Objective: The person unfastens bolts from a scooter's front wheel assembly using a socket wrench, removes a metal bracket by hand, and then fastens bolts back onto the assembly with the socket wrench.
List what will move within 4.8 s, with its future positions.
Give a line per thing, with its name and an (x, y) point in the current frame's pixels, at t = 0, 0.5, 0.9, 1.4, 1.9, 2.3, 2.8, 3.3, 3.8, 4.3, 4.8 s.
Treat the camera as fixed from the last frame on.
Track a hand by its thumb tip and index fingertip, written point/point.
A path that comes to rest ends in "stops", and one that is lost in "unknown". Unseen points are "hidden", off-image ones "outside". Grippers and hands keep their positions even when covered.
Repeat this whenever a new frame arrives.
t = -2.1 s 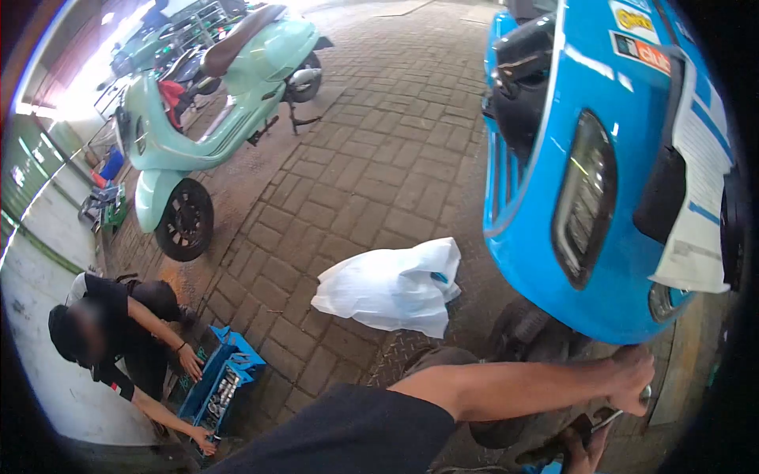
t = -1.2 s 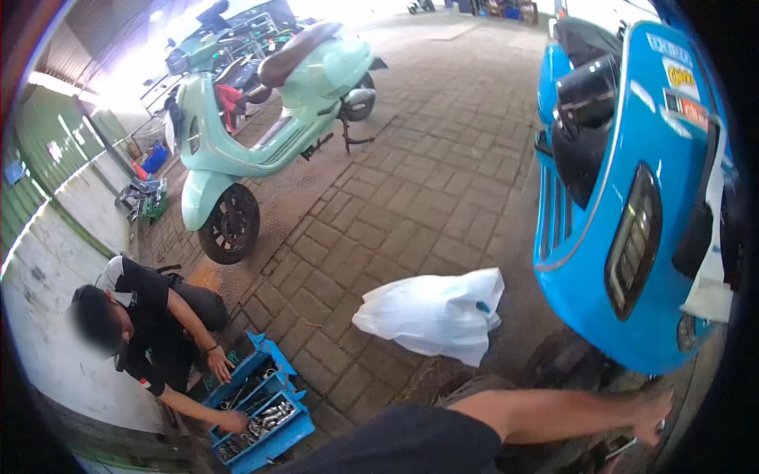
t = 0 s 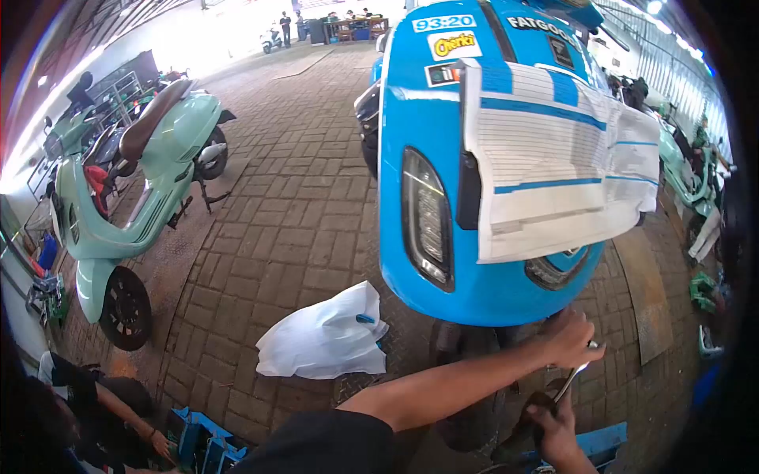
chrome ratchet socket wrench with black grip: (566, 385) (572, 367) (562, 384) (582, 349) (554, 386) (576, 354) (584, 346) (560, 381) (574, 363) (577, 358) (555, 386)
left hand: (599, 348)/(575, 338) (594, 360)/(574, 347) (598, 350)/(574, 344) (598, 349)/(578, 343) (606, 338)/(578, 348) (602, 348)/(580, 343) (599, 345)/(577, 344) (604, 338)/(584, 335) (599, 341)/(583, 343) (595, 354)/(584, 351) (601, 355)/(596, 347)
right hand: (537, 410)/(555, 373) (548, 381)/(562, 362) (523, 413)/(563, 377) (567, 370)/(582, 347) (508, 419)/(545, 382) (550, 390)/(571, 358) (564, 374)/(583, 349) (511, 415)/(554, 378) (556, 390)/(565, 373) (551, 383)/(564, 366) (500, 412)/(544, 381)

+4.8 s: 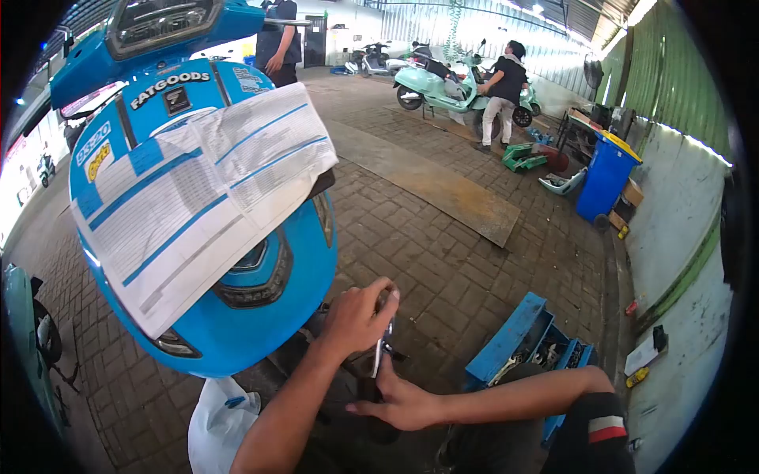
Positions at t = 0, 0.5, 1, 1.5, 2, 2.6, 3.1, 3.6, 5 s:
chrome ratchet socket wrench with black grip: (379, 353) (394, 329) (403, 310) (381, 359) (400, 353) hidden hidden hidden hidden
left hand: (399, 300)/(392, 297) (407, 303)/(396, 294) (410, 310)/(395, 295) (406, 293)/(392, 299) (407, 293)/(398, 289) (414, 290)/(398, 294) (421, 283)/(407, 287) (426, 280)/(414, 285) unknown
right hand: (348, 406)/(373, 353) (402, 368)/(398, 336) (403, 328)/(401, 305) (357, 414)/(367, 358) (394, 381)/(386, 352) (401, 337)/(390, 320) (384, 391)/(381, 362) (374, 393)/(371, 360) unknown

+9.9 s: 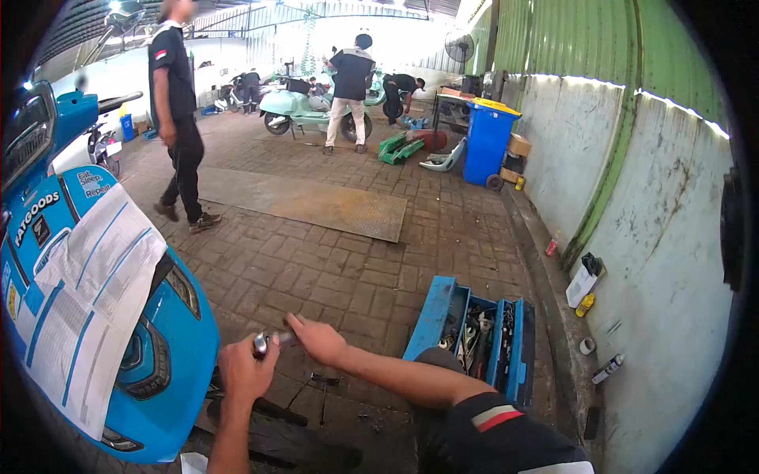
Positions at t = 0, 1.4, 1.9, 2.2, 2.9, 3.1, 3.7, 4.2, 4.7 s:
chrome ratchet socket wrench with black grip: (282, 338) (276, 332) (291, 405) (297, 383) (290, 399) (288, 399) (290, 339) (298, 391) (297, 388)
left hand: (276, 340)/(262, 353) (282, 360)/(267, 369) (274, 347)/(269, 362) (284, 354)/(270, 364) (275, 373)/(267, 358) (271, 370)/(263, 357) (279, 365)/(268, 354) stops
right hand: (306, 345)/(290, 320) (289, 312)/(272, 297) (296, 467)/(293, 412) (318, 412)/(303, 376) (303, 466)/(296, 416) (290, 464)/(290, 406) (308, 337)/(293, 324) (321, 428)/(297, 387) (319, 442)/(300, 396)

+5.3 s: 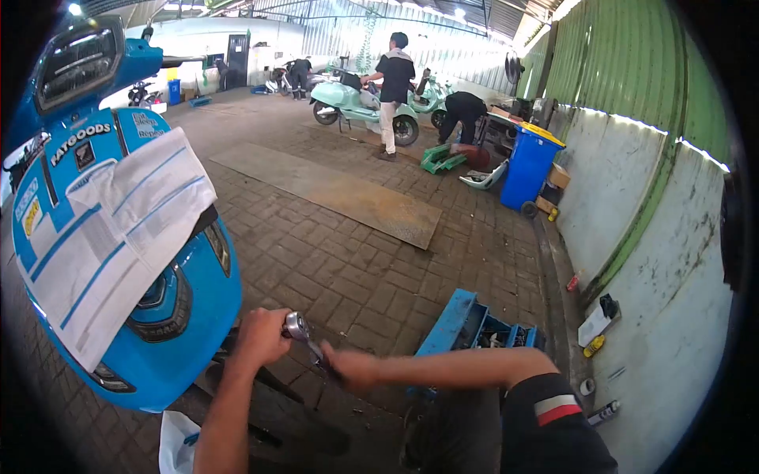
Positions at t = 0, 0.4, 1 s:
chrome ratchet socket wrench with black grip: (314, 348) (312, 320) (313, 351)
right hand: (330, 381)/(322, 349) (324, 337)/(321, 318) (330, 389)/(323, 352)

